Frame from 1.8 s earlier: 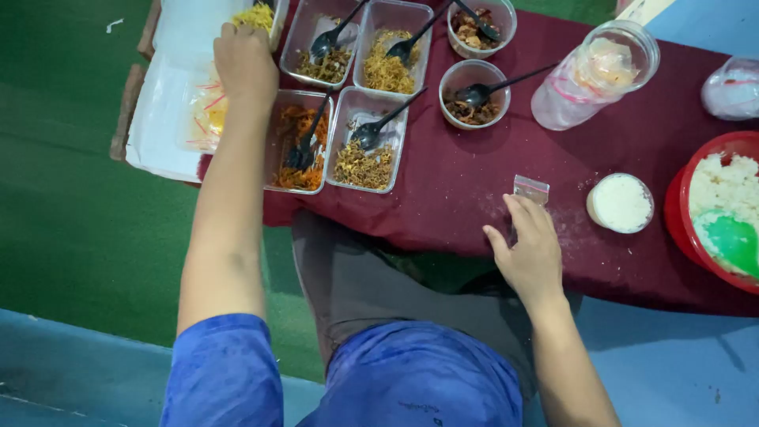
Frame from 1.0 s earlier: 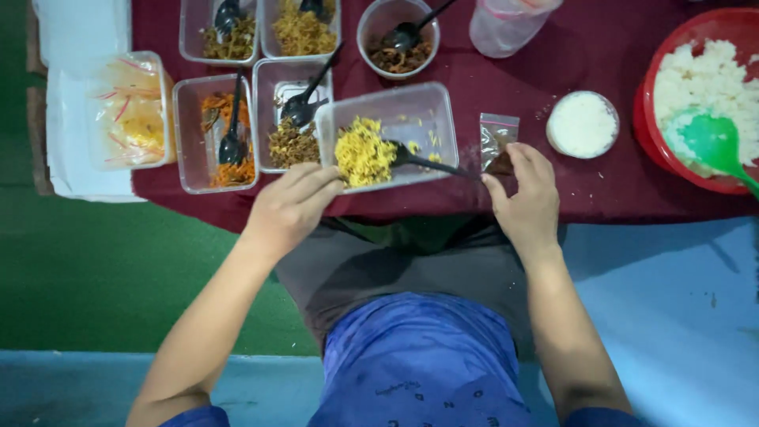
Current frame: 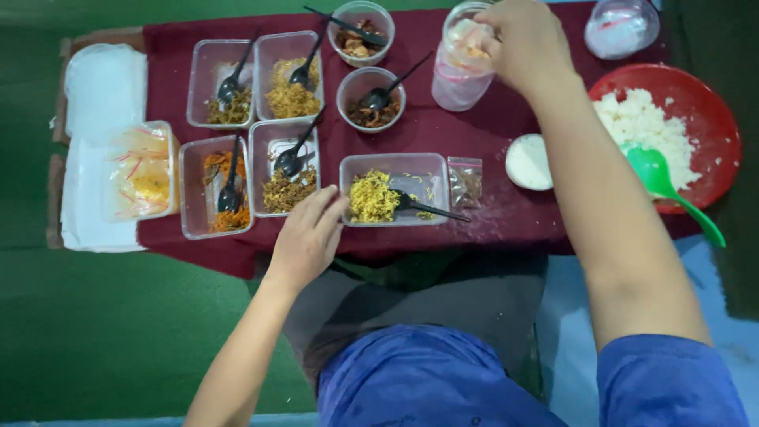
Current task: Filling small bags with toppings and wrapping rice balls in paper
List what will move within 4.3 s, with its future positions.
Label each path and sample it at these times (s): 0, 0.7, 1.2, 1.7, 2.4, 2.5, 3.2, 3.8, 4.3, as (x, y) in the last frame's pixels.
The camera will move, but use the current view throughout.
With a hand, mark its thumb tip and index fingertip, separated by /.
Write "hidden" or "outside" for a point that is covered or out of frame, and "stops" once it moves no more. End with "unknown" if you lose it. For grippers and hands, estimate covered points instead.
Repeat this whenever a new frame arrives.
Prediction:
small clear zip bag for yellow topping: (477, 38) (504, 18) (425, 222) (427, 252) (406, 261) (405, 259) (408, 290) (393, 256) (393, 263)
left hand: (338, 222)/(346, 200) (288, 221)/(297, 204) (450, 243)/(430, 209) (400, 254)/(398, 253) (416, 292)/(412, 285) (415, 288)/(414, 283) (389, 294)/(391, 297) (386, 262)/(388, 262) (391, 284)/(390, 281)
right hand: (482, 42)/(476, 21) (520, 26)/(511, 33) (440, 231)/(447, 216) (450, 237)/(462, 231) (412, 280)/(412, 276) (415, 275)/(413, 269) (420, 280)/(410, 279) (415, 268)/(416, 253) (409, 263)/(406, 260)

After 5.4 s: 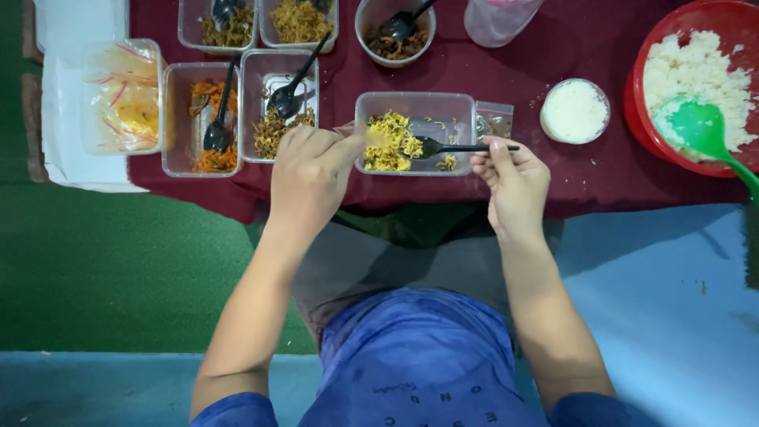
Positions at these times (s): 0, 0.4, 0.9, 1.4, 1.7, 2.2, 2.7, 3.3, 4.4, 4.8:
black plastic spork: (463, 148) (504, 131) (477, 133) (479, 140) (475, 152) (475, 151) (472, 145) (442, 127) (470, 145) (501, 117)
small clear zip bag for yellow topping: (365, 136) (404, 129) (417, 140) (419, 144) (420, 144) (421, 141) (418, 144) (372, 107) (374, 108) (420, 133)
left hand: (355, 144)/(362, 148) (407, 138)/(402, 138) (416, 152)/(407, 142) (412, 151)/(408, 138) (413, 144)/(411, 135) (420, 147)/(411, 141) (417, 147)/(411, 143) (373, 120)/(366, 115) (370, 115)/(366, 111) (410, 135)/(415, 132)
right hand: (493, 144)/(487, 138) (554, 126)/(544, 122) (508, 134)/(501, 127) (502, 146)/(498, 140) (492, 152)/(488, 148) (492, 151)/(487, 149) (494, 147)/(490, 146) (462, 136)/(456, 130) (503, 140)/(495, 135) (543, 114)/(535, 107)

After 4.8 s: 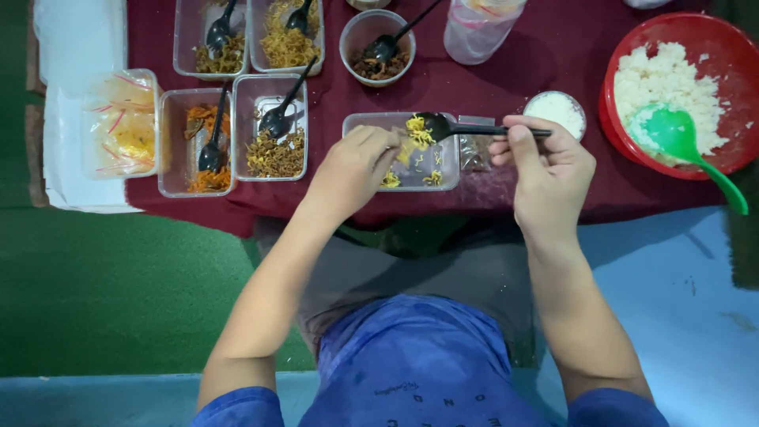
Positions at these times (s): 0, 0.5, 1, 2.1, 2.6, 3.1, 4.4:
black plastic spork: (478, 129) (451, 139) (466, 146) (452, 166) (438, 165) (485, 135) (463, 152)
small clear zip bag for yellow topping: (403, 147) (407, 153) (406, 157) (367, 144) (367, 144) (392, 140) (406, 155)
left hand: (394, 150)/(399, 147) (395, 161)/(392, 156) (399, 156)/(393, 157) (359, 154)/(360, 151) (360, 150)/(361, 149) (383, 146)/(385, 142) (392, 163)/(392, 162)
right hand: (516, 125)/(509, 120) (477, 138)/(473, 133) (500, 137)/(492, 138) (466, 150)/(465, 153) (461, 155)/(454, 152) (531, 124)/(522, 123) (486, 153)/(483, 152)

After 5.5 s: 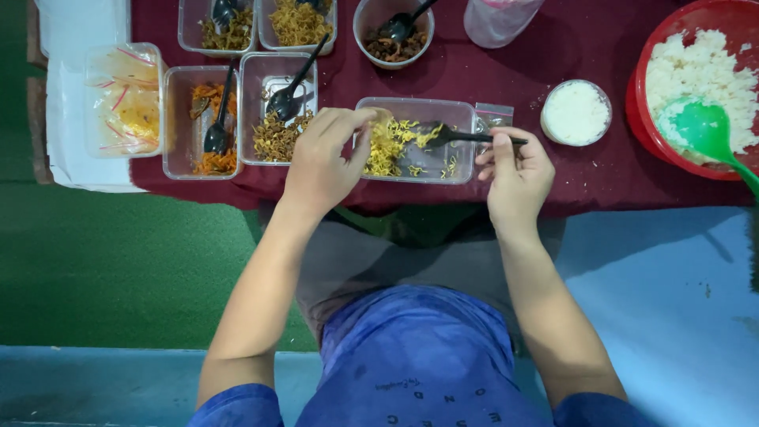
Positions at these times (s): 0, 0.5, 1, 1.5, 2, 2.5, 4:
black plastic spork: (472, 136) (458, 143) (502, 131) (471, 139) (465, 149) (464, 144) (476, 144)
small clear zip bag for yellow topping: (378, 121) (382, 123) (421, 146) (422, 152) (426, 156) (423, 157) (426, 143)
left hand: (363, 127)/(380, 115) (376, 132)/(379, 130) (418, 144)/(420, 143) (418, 153)/(415, 150) (423, 150)/(424, 152) (420, 156)/(421, 155) (417, 145)/(417, 146)
right hand: (501, 136)/(493, 132) (489, 137)/(480, 132) (543, 125)/(533, 127) (488, 141)/(486, 137) (485, 148)/(476, 150) (479, 141)/(473, 141) (494, 156)/(493, 150)

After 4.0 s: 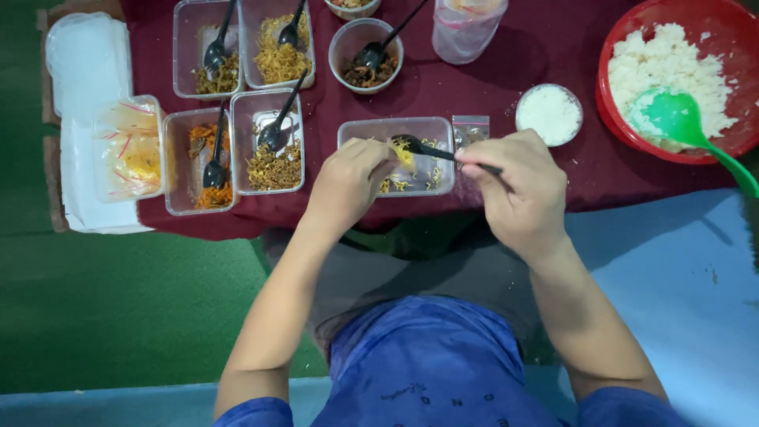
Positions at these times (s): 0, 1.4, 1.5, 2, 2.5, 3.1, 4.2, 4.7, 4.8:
black plastic spork: (441, 153) (436, 180) (436, 180) (435, 179) (426, 154) (434, 157) (451, 154) (438, 158) (441, 161)
small clear zip bag for yellow topping: (402, 157) (423, 223) (424, 224) (362, 177) (355, 181) (351, 167) (393, 161) stops
left hand: (394, 159)/(394, 160) (423, 214)/(425, 212) (427, 219)/(427, 216) (355, 174)/(357, 173) (347, 176)/(344, 175) (344, 166)/(343, 162) (386, 165)/(385, 164) stops
right hand: (458, 162)/(457, 157) (427, 217)/(425, 211) (427, 215)/(427, 213) (454, 189)/(469, 170) (449, 160)/(447, 150) (471, 151)/(461, 147) (476, 157)/(472, 151) (473, 158)/(466, 157) (475, 158)/(468, 157)

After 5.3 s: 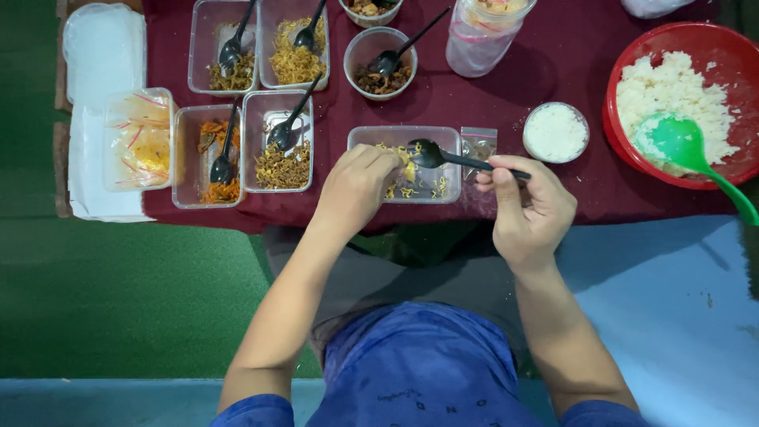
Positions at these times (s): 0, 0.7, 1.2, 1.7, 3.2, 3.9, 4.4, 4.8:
black plastic spork: (464, 161) (456, 161) (455, 165) (440, 166) (477, 154) (453, 169) (441, 166) (435, 167)
small clear zip bag for yellow topping: (404, 167) (407, 166) (410, 170) (411, 178) (389, 165) (401, 166) stops
left hand: (399, 168)/(398, 165) (401, 168)/(399, 168) (405, 168)/(403, 171) (417, 190)/(410, 190) (388, 161)/(387, 157) (398, 170)/(390, 160) (393, 167)/(393, 171) (393, 170)/(393, 172)
right hand: (501, 166)/(492, 162) (487, 165)/(481, 163) (475, 165)/(471, 163) (454, 161)/(447, 160) (520, 154)/(511, 147) (476, 184)/(475, 178) (457, 175)/(453, 170) (453, 174)/(447, 169)

